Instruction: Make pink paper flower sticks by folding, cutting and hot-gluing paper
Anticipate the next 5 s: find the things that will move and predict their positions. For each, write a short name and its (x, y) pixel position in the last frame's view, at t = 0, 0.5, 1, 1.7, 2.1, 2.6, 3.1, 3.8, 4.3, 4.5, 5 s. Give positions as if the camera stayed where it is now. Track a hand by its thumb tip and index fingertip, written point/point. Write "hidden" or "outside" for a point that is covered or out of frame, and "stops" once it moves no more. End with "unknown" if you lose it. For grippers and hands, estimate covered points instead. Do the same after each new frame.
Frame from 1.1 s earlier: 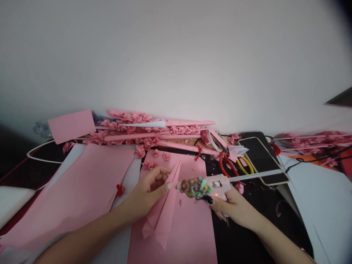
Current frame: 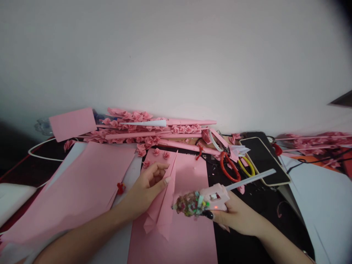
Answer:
folded pink paper cone: (164, 200) (164, 195) (164, 200) (164, 212) (163, 210) (164, 209) (165, 211) (165, 211) (165, 207) (165, 208) (164, 202)
decorated pink hot glue gun: (206, 201) (206, 207) (207, 202) (213, 181) (209, 188) (212, 185) (214, 178) (214, 180) (207, 198) (209, 188) (208, 199)
left hand: (169, 176)/(170, 170) (169, 174)/(168, 168) (170, 176)/(170, 169) (174, 185)/(176, 179) (173, 183)/(174, 177) (173, 183)/(174, 177) (174, 187)/(175, 179) (174, 186)/(175, 179) (172, 181)/(173, 174) (173, 181)/(173, 175) (170, 176)/(170, 172)
right hand: (207, 213)/(203, 211) (208, 219)/(203, 216) (207, 215)/(202, 211) (209, 191)/(217, 207) (207, 199)/(209, 204) (209, 196)/(213, 206) (210, 187)/(214, 199) (210, 188)/(218, 204) (207, 210)/(203, 203) (208, 202)/(201, 196) (207, 212)/(201, 205)

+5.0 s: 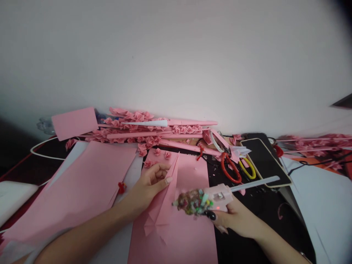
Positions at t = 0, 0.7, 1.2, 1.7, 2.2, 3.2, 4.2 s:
folded pink paper cone: (165, 202) (165, 195) (165, 202) (166, 209) (166, 214) (160, 205) (174, 198)
decorated pink hot glue gun: (209, 200) (206, 206) (211, 200) (211, 193) (216, 180) (215, 168) (218, 172)
left hand: (171, 177)/(171, 173) (170, 173)/(169, 167) (173, 177)/(171, 173) (174, 182)/(175, 178) (176, 188)/(176, 184) (166, 195)/(168, 202) (171, 195)/(179, 200)
right hand: (208, 213)/(201, 206) (206, 220)/(202, 219) (208, 212)/(202, 209) (208, 202)/(206, 202) (212, 188)/(219, 204) (222, 176)/(221, 160) (188, 191)/(188, 194)

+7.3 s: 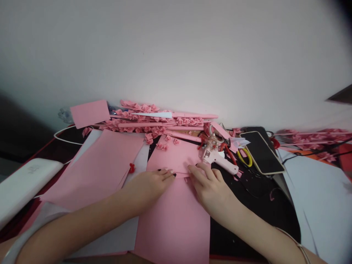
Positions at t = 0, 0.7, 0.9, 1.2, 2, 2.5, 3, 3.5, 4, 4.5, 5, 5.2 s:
folded pink paper cone: (178, 175) (174, 174) (174, 173) (174, 175) (173, 175) (168, 168) (167, 156) (169, 154) (172, 163) (168, 171) (166, 167) (165, 168)
left hand: (158, 183)/(174, 179) (163, 189)/(179, 178) (160, 190)/(178, 178) (157, 183)/(170, 168) (153, 180)/(170, 174) (159, 168)/(167, 161) (166, 159)/(166, 145) (182, 164)/(184, 166) (187, 170)/(187, 171) (188, 177)/(188, 177) (184, 173)/(181, 173) (184, 174)/(182, 175)
right hand: (195, 183)/(190, 176) (191, 183)/(185, 175) (190, 184)/(185, 176) (191, 182)/(185, 175) (181, 177)/(180, 176) (184, 173)/(182, 173) (190, 167)/(185, 168) (189, 171)/(186, 173) (194, 173)/(199, 180) (192, 178)/(193, 184) (191, 179)/(192, 177) (193, 176)/(195, 182)

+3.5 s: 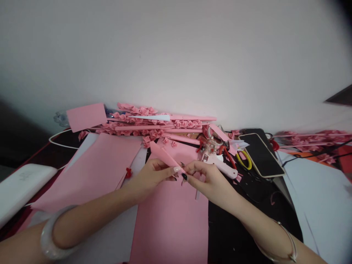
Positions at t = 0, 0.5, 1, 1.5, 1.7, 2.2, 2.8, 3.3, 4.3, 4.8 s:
folded pink paper cone: (167, 158) (170, 168) (165, 176) (163, 171) (162, 173) (161, 174) (159, 170) (160, 166) (155, 162) (154, 162)
left hand: (180, 169)/(182, 171) (185, 175)/(185, 176) (186, 183)/(186, 183) (182, 178)/(178, 178) (182, 179)/(180, 180) (182, 179)/(180, 179) (180, 174)/(177, 177) (178, 171)/(175, 174) (171, 162)/(169, 164) (172, 162)/(170, 164)
right hand: (187, 176)/(184, 178) (193, 177)/(197, 186) (190, 183)/(192, 190) (189, 185)/(191, 182) (191, 181)/(194, 187) (190, 183)/(193, 188) (193, 178)/(194, 181) (209, 170)/(216, 183) (204, 167)/(199, 187) (195, 174)/(188, 170)

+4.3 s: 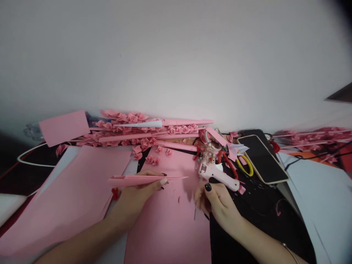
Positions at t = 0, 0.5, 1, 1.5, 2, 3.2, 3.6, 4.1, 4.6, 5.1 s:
folded pink paper cone: (145, 180) (144, 180) (144, 180) (152, 198) (154, 195) (148, 183) (145, 179) (151, 192) (155, 187) (152, 185)
left hand: (165, 179)/(163, 179) (165, 179)/(163, 180) (165, 179)/(163, 179) (175, 202)/(174, 203) (175, 202)/(173, 204) (166, 188)/(163, 188) (163, 179)/(160, 178) (172, 197)/(170, 199) (174, 197)/(170, 199) (172, 192)/(169, 194)
right hand: (203, 184)/(199, 207) (193, 191)/(185, 187) (197, 192)/(208, 210) (191, 202)/(190, 202) (192, 207)/(190, 217) (204, 185)/(209, 201) (197, 190)/(191, 182) (190, 201)/(191, 197) (191, 208)/(188, 213) (199, 198)/(196, 202)

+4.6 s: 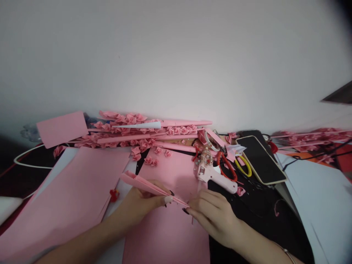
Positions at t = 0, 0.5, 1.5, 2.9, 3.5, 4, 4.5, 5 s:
folded pink paper cone: (153, 188) (150, 187) (154, 198) (159, 198) (166, 192) (159, 187) (160, 179) (161, 188)
red and yellow scissors: (232, 162) (232, 162) (232, 162) (232, 162) (232, 162) (232, 162) (231, 162) (241, 157)
left hand: (173, 198)/(168, 200) (170, 194)/(167, 195) (175, 208)/(170, 208) (172, 202)/(165, 206) (167, 196)/(169, 190) (164, 183)/(169, 195) (160, 173)/(172, 178) (167, 185)/(165, 196)
right hand: (190, 210)/(187, 214) (197, 199)/(194, 203) (188, 216)/(192, 228) (189, 214)/(191, 225) (189, 212)/(196, 225) (198, 206)/(199, 219) (238, 164)/(238, 158) (240, 156)/(248, 165)

